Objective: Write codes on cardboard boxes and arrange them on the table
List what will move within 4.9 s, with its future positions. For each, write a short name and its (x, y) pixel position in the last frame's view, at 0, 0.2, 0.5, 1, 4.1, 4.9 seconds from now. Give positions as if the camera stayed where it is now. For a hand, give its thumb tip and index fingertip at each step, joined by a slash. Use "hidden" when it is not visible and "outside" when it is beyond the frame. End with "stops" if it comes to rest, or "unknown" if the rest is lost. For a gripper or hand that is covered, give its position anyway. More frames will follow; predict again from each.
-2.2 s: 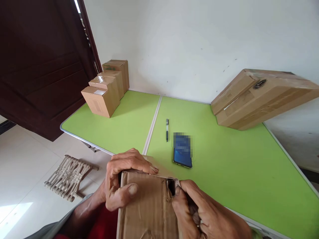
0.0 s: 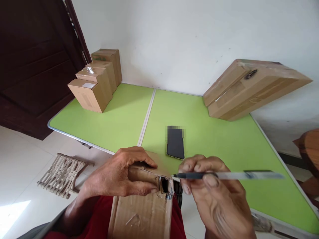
black pen: (227, 175) (230, 205) (211, 198) (232, 186) (158, 131) (158, 131)
smartphone: (175, 143) (175, 143) (175, 143) (175, 143) (228, 191) (178, 145)
left hand: (154, 190)/(157, 170) (151, 186)/(157, 171) (139, 183)/(156, 170) (137, 185)/(156, 171) (139, 182)/(152, 171) (144, 183)/(152, 169)
right hand: (205, 172)/(198, 171) (198, 191)/(195, 190) (185, 186)/(182, 185) (209, 169)/(205, 175) (244, 192)/(194, 179) (180, 142)/(179, 148)

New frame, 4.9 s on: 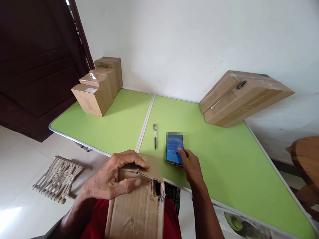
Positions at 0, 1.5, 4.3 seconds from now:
cardboard box with torn corner: (137, 202) (240, 181) hidden
flat printed cardboard box: (90, 100) (90, 100) (100, 104)
left hand: (140, 183)/(149, 171) (209, 160)/(205, 141) (84, 106)/(98, 108)
right hand: (177, 147)/(176, 153) (266, 212)/(241, 183) unknown

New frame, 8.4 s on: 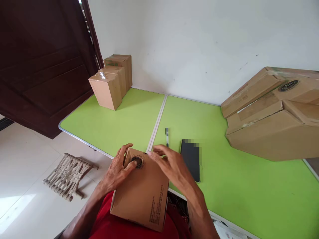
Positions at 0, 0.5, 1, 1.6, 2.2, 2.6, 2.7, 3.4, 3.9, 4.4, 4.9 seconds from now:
flat printed cardboard box: (142, 189) (141, 187) (152, 193) (151, 193) (155, 192) (154, 192) (154, 192) (154, 192) (158, 192) (160, 187) (160, 188)
black pen: (167, 137) (170, 134) (179, 174) (177, 173) (177, 125) (166, 136) stops
smartphone: (190, 159) (190, 159) (190, 159) (190, 159) (190, 159) (190, 159) (190, 159) (184, 154) (213, 178) (148, 185) (147, 186)
left hand: (135, 161)/(133, 147) (136, 173)/(129, 142) (149, 178)/(141, 144) (148, 178)/(140, 145) (147, 178)/(139, 146) (147, 178)/(140, 146) (147, 178)/(140, 146) (146, 178)/(139, 145) (149, 176)/(141, 146) (143, 181)/(143, 145) (142, 182)/(143, 144)
right hand: (150, 151)/(151, 152) (167, 139)/(169, 144) (158, 164)/(157, 163) (157, 168)/(156, 170) (166, 130)/(170, 134) (161, 137)/(166, 141) (165, 138)/(170, 142) (179, 159)/(190, 161) (212, 180)/(207, 170) (172, 181)/(144, 179) (170, 181)/(142, 179)

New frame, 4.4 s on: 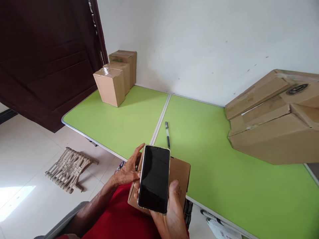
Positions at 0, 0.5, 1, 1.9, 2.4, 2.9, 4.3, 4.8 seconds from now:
flat printed cardboard box: (162, 183) (162, 184) (162, 184) (156, 187) (156, 187) (157, 187) (269, 167) (265, 159)
smartphone: (155, 179) (153, 180) (153, 180) (208, 168) (196, 160) (191, 160) (192, 156) (192, 156)
left hand: (145, 176)/(145, 142) (145, 177)/(146, 141) (147, 177)/(146, 141) (152, 173)/(144, 142) (152, 173)/(144, 142) (151, 172)/(144, 142) (276, 142)/(284, 157) unknown
right hand: (174, 178)/(146, 174) (172, 178)/(144, 175) (171, 178)/(144, 174) (228, 169)/(196, 159) (204, 157)/(198, 157) (197, 162)/(195, 163) outside unknown

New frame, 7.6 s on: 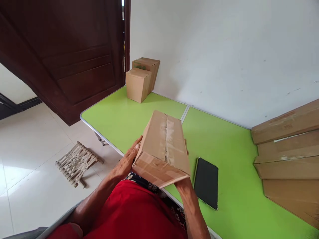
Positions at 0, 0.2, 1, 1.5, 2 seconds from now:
small cardboard box with shiny tape: hidden (162, 154) (170, 164) (182, 204) (162, 213)

